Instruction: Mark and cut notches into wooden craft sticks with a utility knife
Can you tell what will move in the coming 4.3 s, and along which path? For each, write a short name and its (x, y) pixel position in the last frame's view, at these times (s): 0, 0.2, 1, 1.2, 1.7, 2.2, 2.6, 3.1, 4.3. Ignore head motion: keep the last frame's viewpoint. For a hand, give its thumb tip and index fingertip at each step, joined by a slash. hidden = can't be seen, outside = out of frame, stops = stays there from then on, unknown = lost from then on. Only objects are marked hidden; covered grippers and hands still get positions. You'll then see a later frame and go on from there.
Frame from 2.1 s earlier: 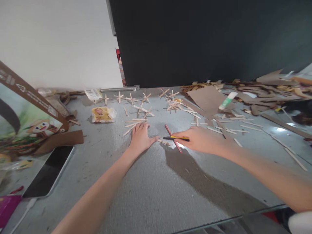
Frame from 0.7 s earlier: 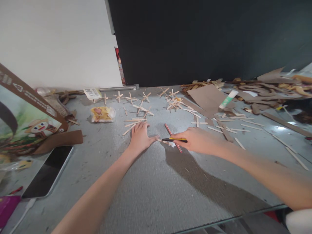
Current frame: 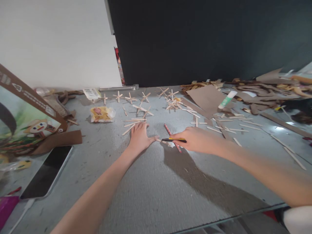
yellow and black utility knife: (175, 140) (173, 141) (164, 141) (163, 141) (161, 141) (165, 128) (165, 134) (166, 136) (164, 138)
short wooden craft stick: (161, 142) (161, 143) (161, 144) (161, 145) (160, 143) (151, 121) (150, 122) (155, 125) (153, 127)
left hand: (156, 137)/(151, 127) (156, 137)/(151, 127) (157, 137)/(152, 127) (157, 137)/(152, 127) (155, 133)/(150, 126) (144, 124)/(145, 119) (157, 131)/(155, 124) (156, 135)/(159, 129) (155, 135)/(157, 125)
right hand: (175, 141)/(175, 149) (174, 143)/(173, 149) (171, 143)/(171, 147) (169, 144)/(171, 148) (168, 146)/(169, 148) (164, 129)/(159, 126) (165, 135)/(160, 131) (167, 138)/(162, 134) (166, 141)/(161, 136)

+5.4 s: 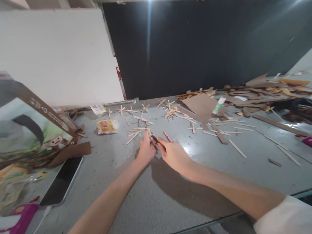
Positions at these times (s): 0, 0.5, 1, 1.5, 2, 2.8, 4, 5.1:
yellow and black utility knife: (159, 143) (157, 141) (158, 140) (159, 140) (158, 144) (160, 144) (192, 146) (170, 135)
short wooden craft stick: (150, 135) (149, 134) (149, 134) (149, 133) hidden hidden (154, 137) (159, 141)
left hand: (158, 141)/(154, 136) (158, 141)/(153, 136) (158, 140)/(152, 135) (158, 140)/(153, 135) (152, 144)/(147, 123) (152, 145)/(155, 129) (161, 143)/(161, 133) (162, 146)/(161, 139)
right hand: (161, 144)/(158, 144) (159, 143)/(157, 142) (159, 142)/(157, 144) (160, 142)/(158, 144) (159, 146)/(155, 145) (162, 147)/(157, 147) (191, 148)/(190, 155) (173, 135)/(173, 135)

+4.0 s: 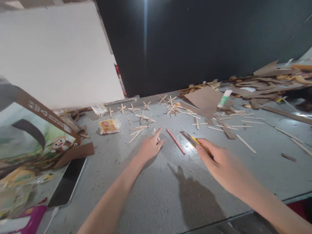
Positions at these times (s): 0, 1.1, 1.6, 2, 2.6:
yellow and black utility knife: (196, 143) (173, 133) (168, 133) stops
short wooden craft stick: (156, 135) (162, 138) stops
right hand: (196, 146)/(195, 153) (176, 132)/(176, 132) (169, 134)/(172, 132) stops

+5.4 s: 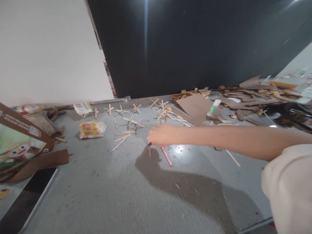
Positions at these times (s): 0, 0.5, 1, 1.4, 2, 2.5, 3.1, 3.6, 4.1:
yellow and black utility knife: (150, 144) (149, 144) (152, 143) (155, 141) stops

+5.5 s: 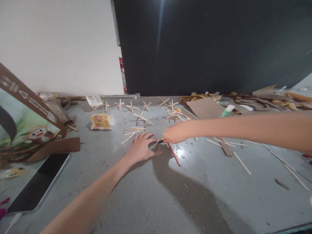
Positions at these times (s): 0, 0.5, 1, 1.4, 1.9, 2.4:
yellow and black utility knife: (164, 140) (166, 138) (168, 135) (161, 139) stops
left hand: (161, 154)/(159, 142) (162, 154)/(159, 142) (162, 154)/(158, 142) (161, 154)/(159, 142) (162, 153)/(159, 140) (149, 148)/(154, 144)

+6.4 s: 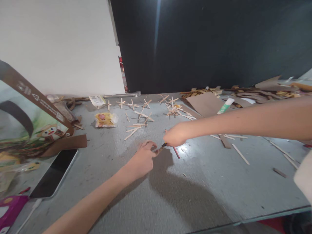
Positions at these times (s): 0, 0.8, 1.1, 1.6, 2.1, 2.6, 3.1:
yellow and black utility knife: (165, 144) (177, 142) (180, 144) (168, 141) (166, 136) (168, 134) (168, 134)
short wooden craft stick: (159, 150) (160, 150) (159, 150) (155, 150) (147, 143) (155, 136) (158, 133)
left hand: (149, 158)/(160, 158) (154, 156)/(160, 160) (153, 156)/(162, 157) (151, 154)/(162, 156) (148, 145)/(151, 140) (161, 134)/(160, 132) (162, 133)/(162, 134)
right hand: (165, 145)/(165, 143) (167, 152)/(175, 149) (165, 149)/(179, 149) (166, 150)/(169, 148) (160, 144)/(168, 143) (161, 135)/(164, 137) (162, 133)/(165, 137)

